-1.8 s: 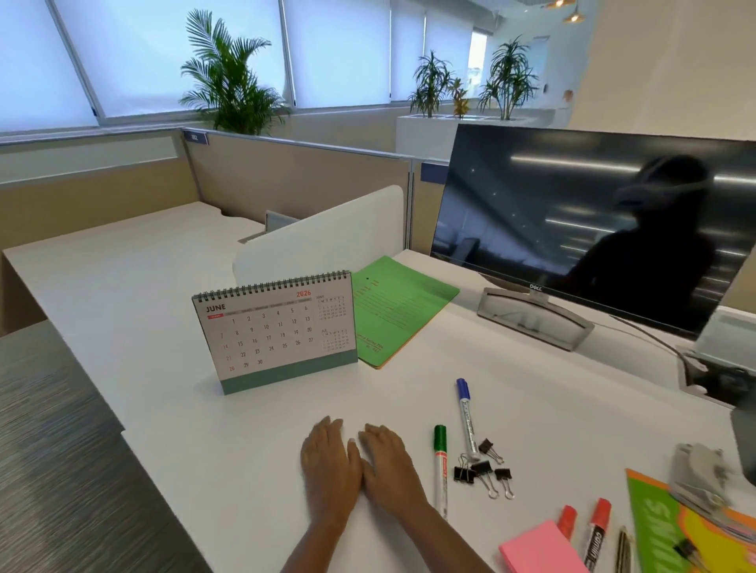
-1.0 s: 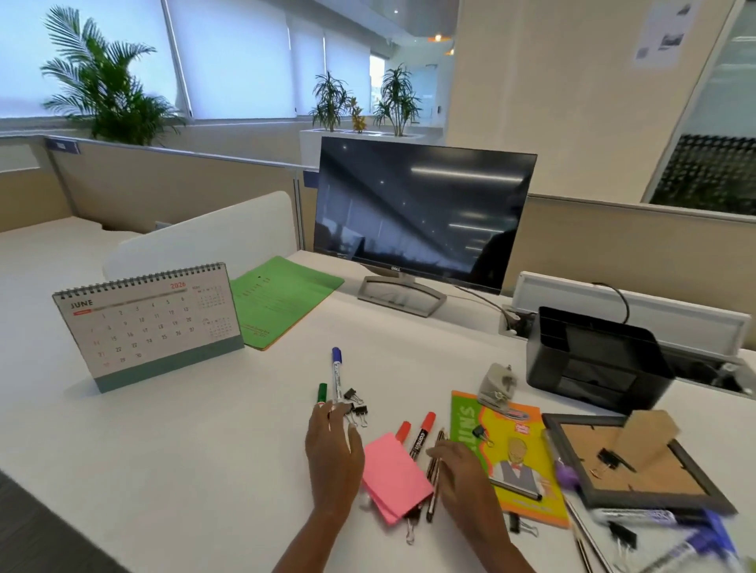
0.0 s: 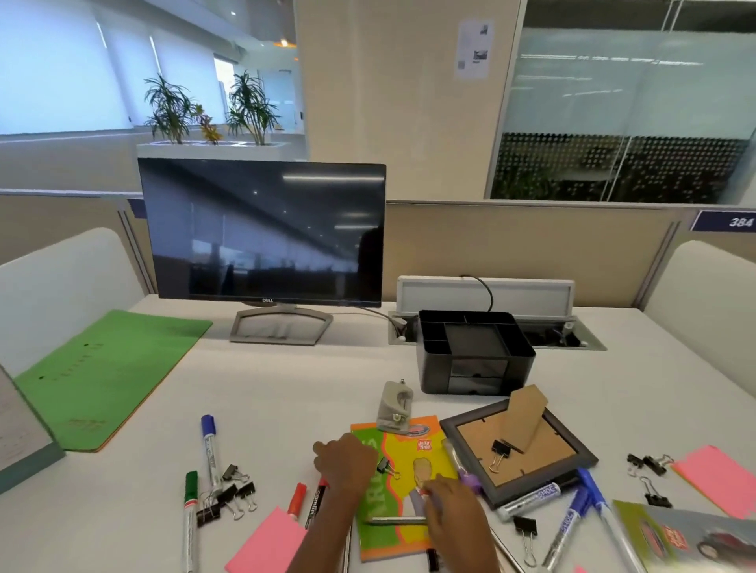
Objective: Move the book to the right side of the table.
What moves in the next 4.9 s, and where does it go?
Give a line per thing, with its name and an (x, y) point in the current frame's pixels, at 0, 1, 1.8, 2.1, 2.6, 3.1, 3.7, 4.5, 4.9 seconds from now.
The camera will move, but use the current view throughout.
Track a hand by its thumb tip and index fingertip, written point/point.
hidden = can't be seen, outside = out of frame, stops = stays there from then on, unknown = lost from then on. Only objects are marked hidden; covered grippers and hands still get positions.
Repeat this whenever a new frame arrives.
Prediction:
yellow and green ARUNS book: (402, 484) (387, 462) (443, 399) (528, 422) (680, 428) outside outside outside outside
pink and grey ARUNS book: (691, 541) (691, 541) (691, 541) (691, 541) (691, 541) (691, 541) (691, 541) outside outside
left hand: (358, 450)/(350, 447) (352, 407)/(356, 423) (405, 339)/(406, 342) (466, 383)/(473, 384) (621, 457)/(616, 441) (697, 444)/(690, 433) (730, 455)/(731, 450) (734, 571)/(697, 502) outside/(686, 494)
right hand: (425, 486)/(417, 470) (429, 478)/(418, 464) (471, 431)/(460, 427) (558, 442)/(547, 431) (708, 458)/(692, 447) outside outside outside outside

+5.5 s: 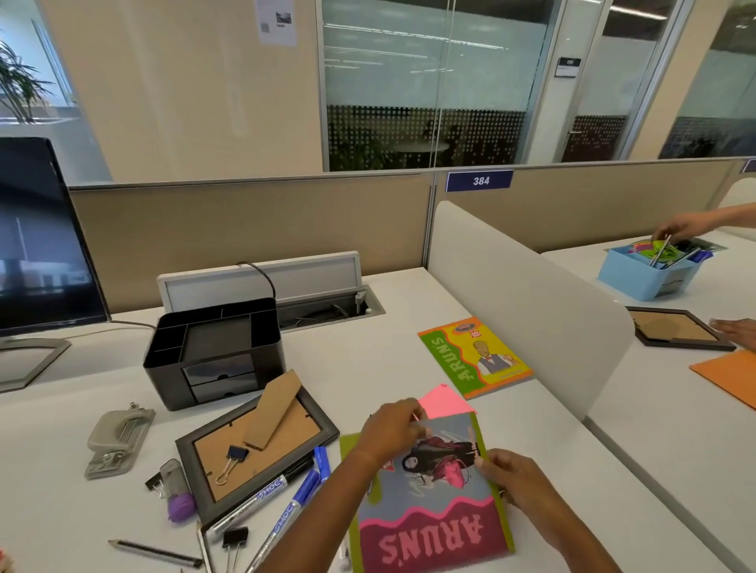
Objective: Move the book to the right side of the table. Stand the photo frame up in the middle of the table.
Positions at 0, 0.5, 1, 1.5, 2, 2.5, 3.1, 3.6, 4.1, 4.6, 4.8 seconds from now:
pink and grey ARUNS book: (428, 494) (466, 384) (485, 354) (476, 354) stops
black photo frame: (257, 448) (257, 448) (257, 448) (257, 448) (257, 448) (257, 448) (257, 448) (262, 440) (256, 444) (263, 415) (261, 393)
left hand: (426, 425)/(420, 419) (412, 394)/(410, 375) (472, 384)/(468, 370) (466, 389)/(449, 359) (474, 393)/(452, 359) (471, 394)/(456, 368) (358, 389)/(361, 374) (205, 430)/(205, 423) (189, 433)/(190, 431) (196, 403)/(192, 391) (195, 379)/(194, 367)
right hand: (472, 462)/(475, 479) (509, 394)/(509, 397) (512, 374)/(515, 374) (479, 382)/(506, 376) (478, 388)/(495, 370) (487, 400)/(501, 381) (437, 398)/(436, 380) (308, 435)/(315, 408) (311, 425)/(320, 426) (324, 399)/(330, 390) (325, 393)/(331, 379)

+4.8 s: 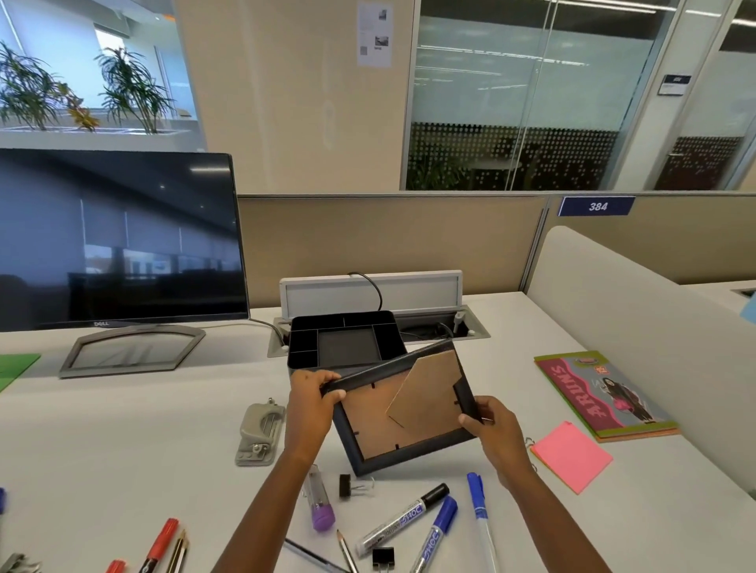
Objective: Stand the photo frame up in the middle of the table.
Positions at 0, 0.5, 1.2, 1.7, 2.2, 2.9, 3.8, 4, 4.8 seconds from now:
black photo frame: (402, 409) (416, 395) (441, 397) (488, 417) (504, 363) (498, 352) (495, 347) stops
left hand: (339, 386)/(336, 373) (338, 386)/(337, 370) (390, 372)/(391, 365) (442, 379)/(446, 374) (467, 383)/(463, 374) (464, 371)/(456, 360) (466, 367)/(454, 358) (463, 364)/(450, 355) (455, 396)/(444, 380)
right hand: (460, 417)/(464, 403) (472, 414)/(474, 392) (487, 468)/(500, 393) (509, 448)/(485, 429) (520, 393)/(507, 380) (513, 380)/(502, 371) (506, 380)/(496, 371) (503, 379)/(491, 368) (503, 391)/(512, 368)

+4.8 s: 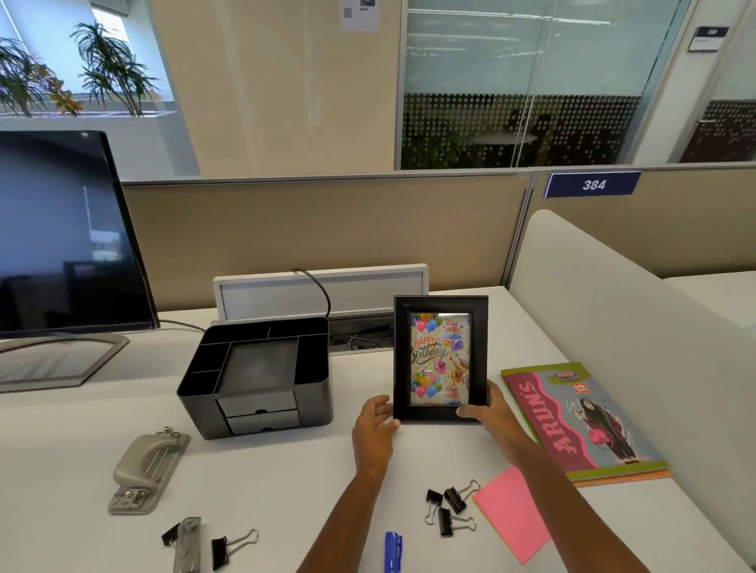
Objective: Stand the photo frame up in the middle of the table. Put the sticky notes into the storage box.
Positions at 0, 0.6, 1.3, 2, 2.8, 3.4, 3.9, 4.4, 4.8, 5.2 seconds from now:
pink sticky notes: (514, 512) (514, 512) (497, 553) (370, 429) (269, 331) stops
pink sticky notes: hidden hidden hidden hidden hidden hidden outside outside outside (306, 431)
left hand: (393, 422)/(385, 401) (371, 467)/(368, 436) (200, 511)/(198, 531) (144, 534)/(153, 500) (159, 516)/(160, 531) (145, 541)/(150, 486) (167, 536)/(154, 497) (163, 537)/(153, 504) stops
right hand: (455, 415)/(472, 384) (468, 473)/(484, 430) (484, 533)/(541, 502) (400, 406)/(397, 383) (290, 328)/(278, 321) (307, 504)/(280, 488) outside outside outside (323, 408)/(313, 405)

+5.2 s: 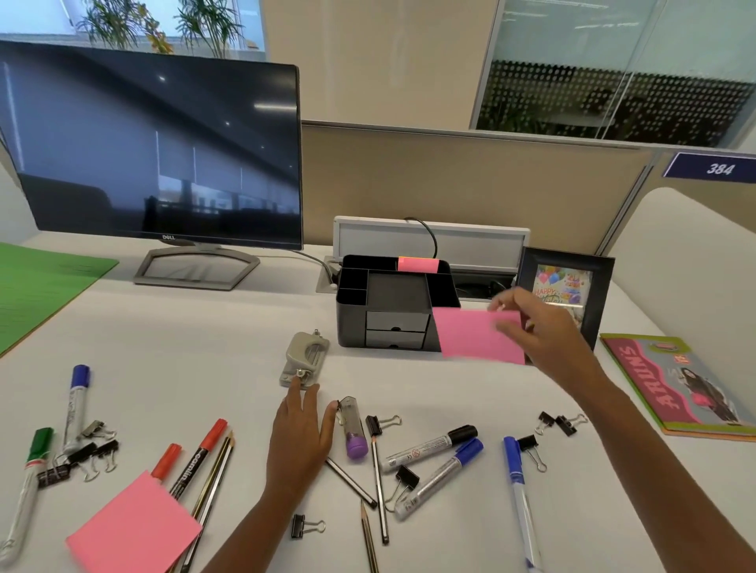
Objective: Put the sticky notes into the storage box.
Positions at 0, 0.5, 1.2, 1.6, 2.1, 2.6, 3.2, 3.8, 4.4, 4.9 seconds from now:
pink sticky notes: (478, 334) (425, 251) (420, 265) (420, 265) (420, 265) (420, 265) (420, 265) (420, 265) (420, 265) hidden
pink sticky notes: (134, 526) (134, 526) (134, 526) (134, 526) (134, 526) (107, 545) (248, 437) (361, 404) (424, 285) (425, 249)
left hand: (331, 406)/(316, 387) (333, 405)/(316, 385) (333, 404)/(319, 384) (330, 403)/(319, 384) (257, 440)/(240, 406) (195, 471)/(136, 457) (252, 403)/(232, 366) (337, 367)/(339, 366) (316, 395)/(313, 397) (277, 394)/(271, 364)
right hand: (494, 318)/(486, 315) (445, 242)/(435, 237) (438, 332)/(429, 321) (419, 439)/(413, 441) (419, 441)/(416, 443) (411, 444)/(414, 444) (389, 443)/(382, 432) (390, 405)/(376, 385) (453, 292)/(442, 268) (456, 255)/(434, 235)

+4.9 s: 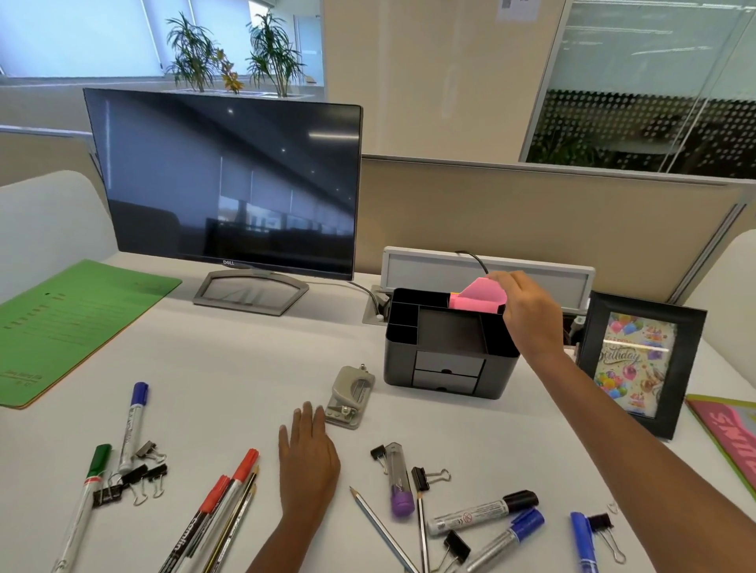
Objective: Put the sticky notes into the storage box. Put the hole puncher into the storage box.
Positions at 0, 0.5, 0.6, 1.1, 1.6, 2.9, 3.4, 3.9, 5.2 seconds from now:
grey hole puncher: (350, 395) (350, 395) (350, 395) (350, 395) (350, 394) (407, 297) (427, 287) (420, 285) (412, 297)
left hand: (321, 432)/(316, 398) (321, 430)/(315, 394) (322, 430)/(316, 395) (327, 427)/(316, 395) (328, 426)/(323, 397) (348, 425)/(335, 389) (353, 416)/(340, 383) stops
right hand: (518, 298)/(494, 276) (491, 319)/(484, 312) (487, 319)/(481, 311) (359, 372)/(352, 366) (337, 391)/(352, 405) (413, 277)/(404, 267) (426, 280)/(416, 274) (420, 278)/(399, 270) (418, 344)/(418, 317)

